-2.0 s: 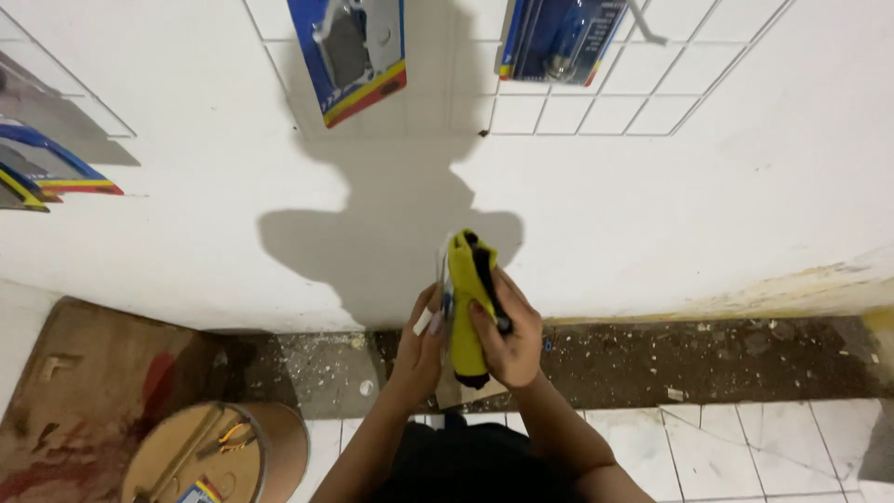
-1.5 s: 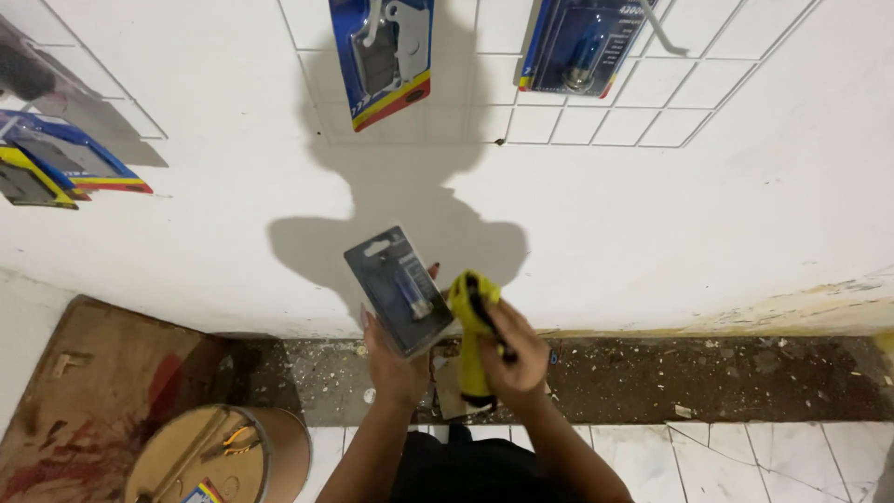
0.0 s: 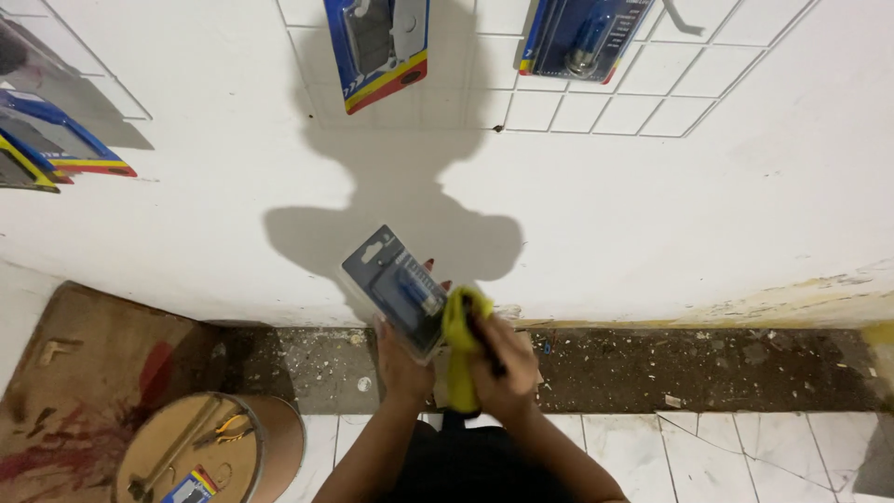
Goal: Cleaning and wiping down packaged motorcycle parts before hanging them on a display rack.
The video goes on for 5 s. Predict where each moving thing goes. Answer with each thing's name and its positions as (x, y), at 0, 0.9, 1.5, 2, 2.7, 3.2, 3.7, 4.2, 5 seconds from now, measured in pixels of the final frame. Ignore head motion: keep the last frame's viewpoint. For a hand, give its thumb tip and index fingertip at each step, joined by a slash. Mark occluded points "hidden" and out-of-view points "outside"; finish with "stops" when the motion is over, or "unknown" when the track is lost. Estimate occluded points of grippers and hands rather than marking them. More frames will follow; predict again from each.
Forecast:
yellow cloth with black trim: (464, 347) (478, 319) (482, 322) (471, 322) (491, 298) (478, 331) (470, 335) (471, 336) (469, 305)
dark light bulb blister pack: (397, 292) (432, 299) (443, 337) (437, 328) (450, 331) (445, 338) (430, 323) (433, 319) (440, 326)
left hand: (401, 322)/(410, 288) (421, 346)/(430, 322) (420, 346)/(449, 333) (423, 341)/(437, 319) (425, 350)/(440, 329) (430, 349)/(443, 318) (407, 352)/(433, 335) (421, 338)/(441, 314) (434, 314)/(457, 295)
right hand: (467, 344)/(470, 319) (490, 325)/(488, 289) (501, 320)/(484, 307) (491, 324)/(473, 304) (498, 305)/(496, 273) (491, 327)/(482, 298) (481, 331)/(470, 306) (481, 328)/(471, 306) (482, 302)/(475, 277)

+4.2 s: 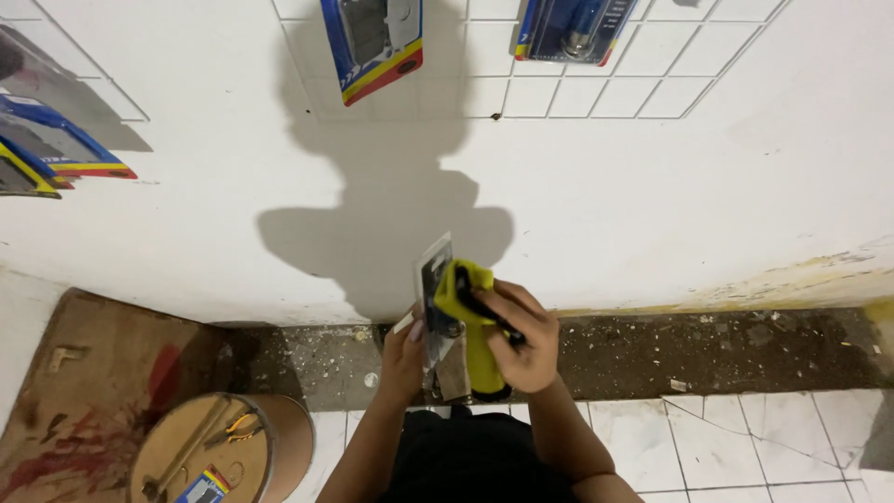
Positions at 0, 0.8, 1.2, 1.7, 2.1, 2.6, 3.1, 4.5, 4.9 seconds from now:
yellow cloth with black trim: (475, 321) (471, 290) (478, 287) (471, 267) (499, 253) (506, 293) (493, 321) (485, 317) (468, 326)
dark light bulb blister pack: (436, 307) (444, 313) (426, 251) (443, 215) (476, 232) (482, 245) (468, 250) (447, 294) (454, 277)
left hand: (425, 326)/(444, 302) (437, 302)/(460, 283) (407, 286)/(428, 265) (442, 257)/(452, 231) (473, 261)/(478, 228) (473, 281)/(487, 254) (460, 288)/(482, 280) (429, 337)/(438, 301) (445, 327)/(452, 295)
right hand: (484, 314)/(474, 291) (485, 288)/(477, 262) (484, 279)/(476, 255) (483, 272)/(479, 245) (506, 260)/(511, 226) (514, 292)/(519, 266) (502, 319)/(503, 291) (491, 308)/(495, 278) (473, 315)/(474, 295)

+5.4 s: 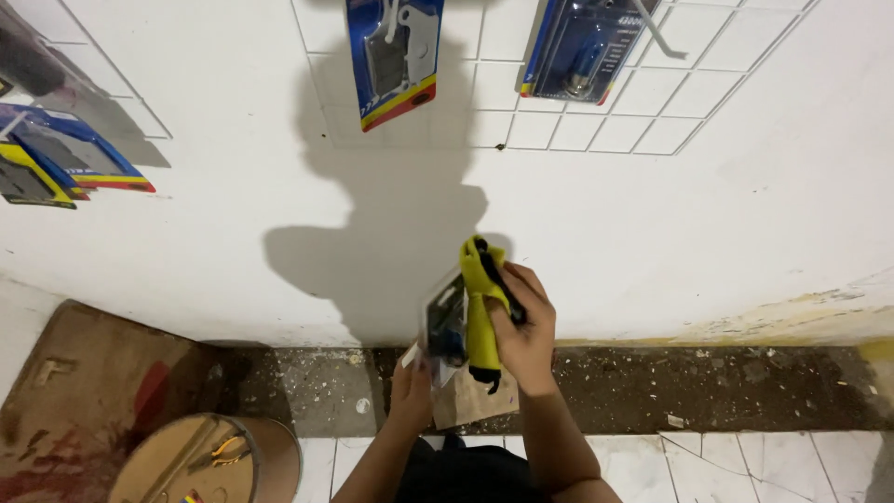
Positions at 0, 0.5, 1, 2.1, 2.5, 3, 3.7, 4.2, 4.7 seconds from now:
yellow cloth with black trim: (483, 305) (453, 358) (458, 358) (492, 332) (486, 322) (509, 286) (451, 316) (462, 308) (470, 312)
dark light bulb blister pack: (444, 326) (423, 295) (431, 293) (423, 291) (422, 291) (448, 301) (432, 261) (432, 294) (437, 307)
left hand: (426, 363)/(427, 338) (446, 334)/(418, 297) (420, 334)/(442, 306) (423, 313)/(440, 289) (424, 322)/(431, 317) (441, 327)/(448, 327) (414, 291)/(432, 274) (419, 305)/(437, 291) (417, 308)/(424, 291)
right hand: (487, 306)/(490, 271) (464, 360)/(456, 330) (468, 369)/(464, 335) (499, 330)/(500, 307) (496, 327)/(491, 296) (516, 278)/(515, 250) (464, 320)/(457, 295) (471, 309)/(467, 286) (476, 312)/(470, 279)

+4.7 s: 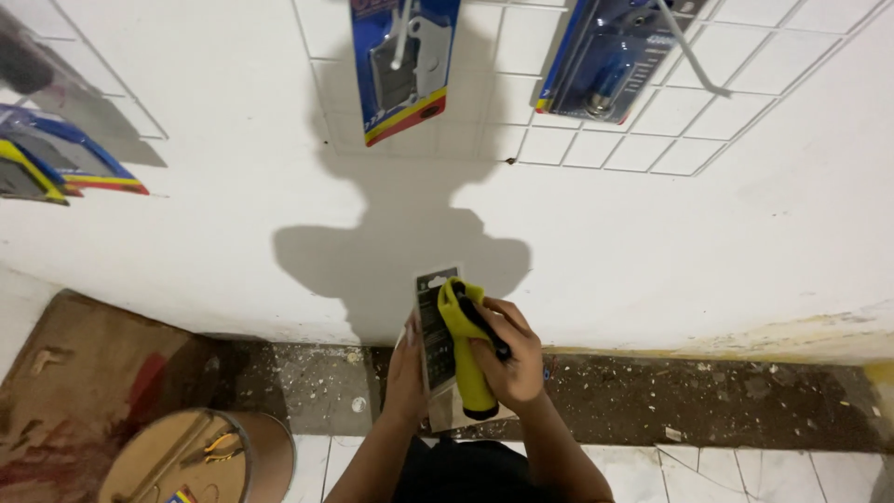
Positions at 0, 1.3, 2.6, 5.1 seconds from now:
yellow cloth with black trim: (468, 342) (421, 223) (555, 384) (454, 452)
dark light bulb blister pack: (434, 330) (339, 313) (385, 117) (404, 99)
blue OSK brake pad pack: (404, 64) (431, 81) (630, 316) (442, 339)
left hand: (413, 332)/(422, 311) (296, 308)/(332, 270) (482, 162)/(406, 100) (415, 332)/(471, 322)
right hand: (474, 341)/(469, 307) (437, 146)/(415, 133) (594, 347)/(598, 322) (452, 381)/(446, 401)

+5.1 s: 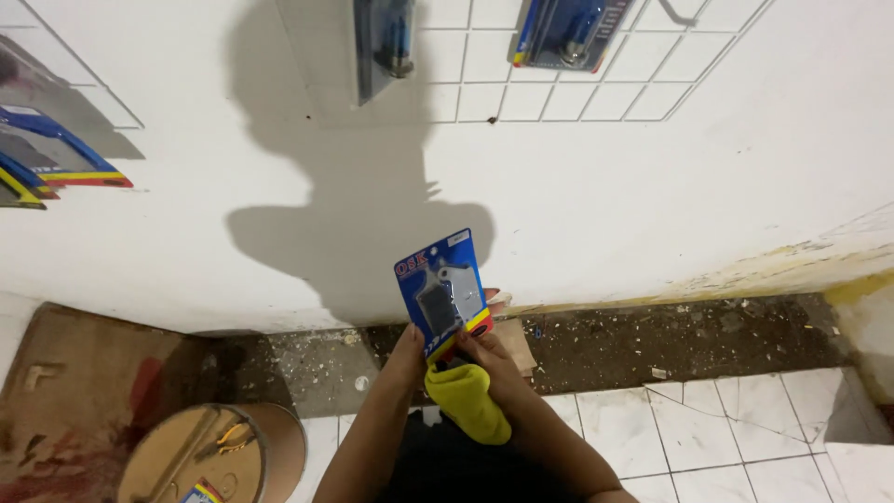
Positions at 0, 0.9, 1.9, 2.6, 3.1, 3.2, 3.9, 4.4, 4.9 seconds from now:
yellow cloth with black trim: (467, 400) (437, 279) (419, 331) (433, 322) (450, 305) (451, 308) (457, 300) (455, 310) (444, 327)
blue OSK brake pad pack: (443, 293) (424, 289) (417, 286) (440, 287) (436, 312) (432, 315) (434, 322) (431, 316) (432, 306)
left hand: (413, 293)/(468, 277) (424, 320)/(431, 308) (432, 344)/(417, 311) (419, 336)/(439, 308) (421, 334)/(437, 315) (433, 337)/(439, 309) (436, 355)/(430, 326) (428, 383)/(412, 331) (405, 331)/(433, 323)
right hand: (458, 332)/(454, 352) (439, 300)/(444, 265) (421, 328)/(417, 310) (442, 331)/(430, 308) (447, 315)/(436, 291) (448, 315)/(438, 288) (454, 300)/(451, 267) (456, 310)/(450, 278) (442, 336)/(435, 310)

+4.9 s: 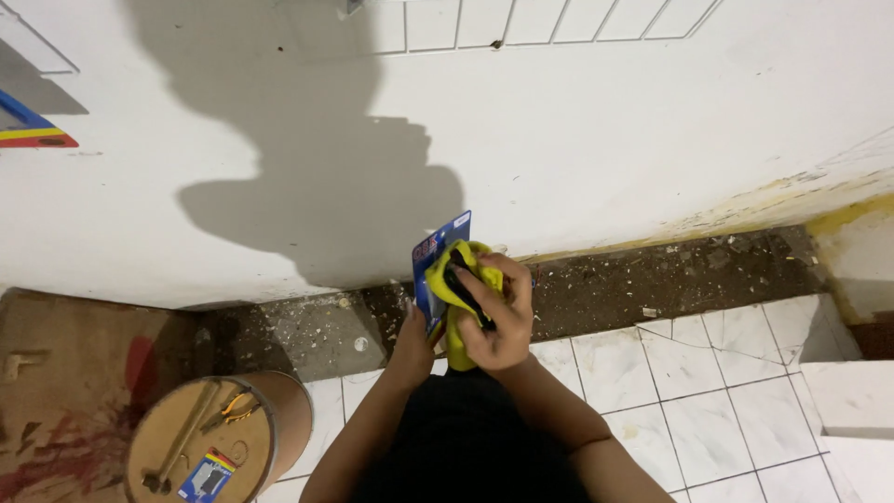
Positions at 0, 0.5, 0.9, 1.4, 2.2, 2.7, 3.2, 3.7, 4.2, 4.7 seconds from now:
yellow cloth with black trim: (460, 291) (449, 304) (447, 300) (458, 297) (464, 306) (471, 296) (478, 298) (480, 298) (496, 266) (511, 249)
blue OSK brake pad pack: (436, 271) (438, 260) (436, 256) (440, 259) (421, 259) (425, 265) (426, 266) (425, 258) (450, 252) (457, 246)
left hand: (411, 298)/(437, 288) (409, 299)/(433, 298) (395, 292)/(439, 288) (421, 286)/(433, 276) (397, 283)/(429, 284) (403, 279)/(444, 280) (392, 281)/(431, 274) (408, 279)/(427, 269) (417, 260)/(453, 264) (449, 274)/(461, 259)
right hand: (457, 301)/(449, 274) (447, 317)/(438, 293) (450, 321)/(435, 295) (455, 307)/(446, 280) (464, 309)/(453, 290) (472, 294)/(461, 271) (479, 298)/(468, 278) (478, 297)/(468, 278) (498, 268)/(490, 246) (508, 249)/(499, 221)

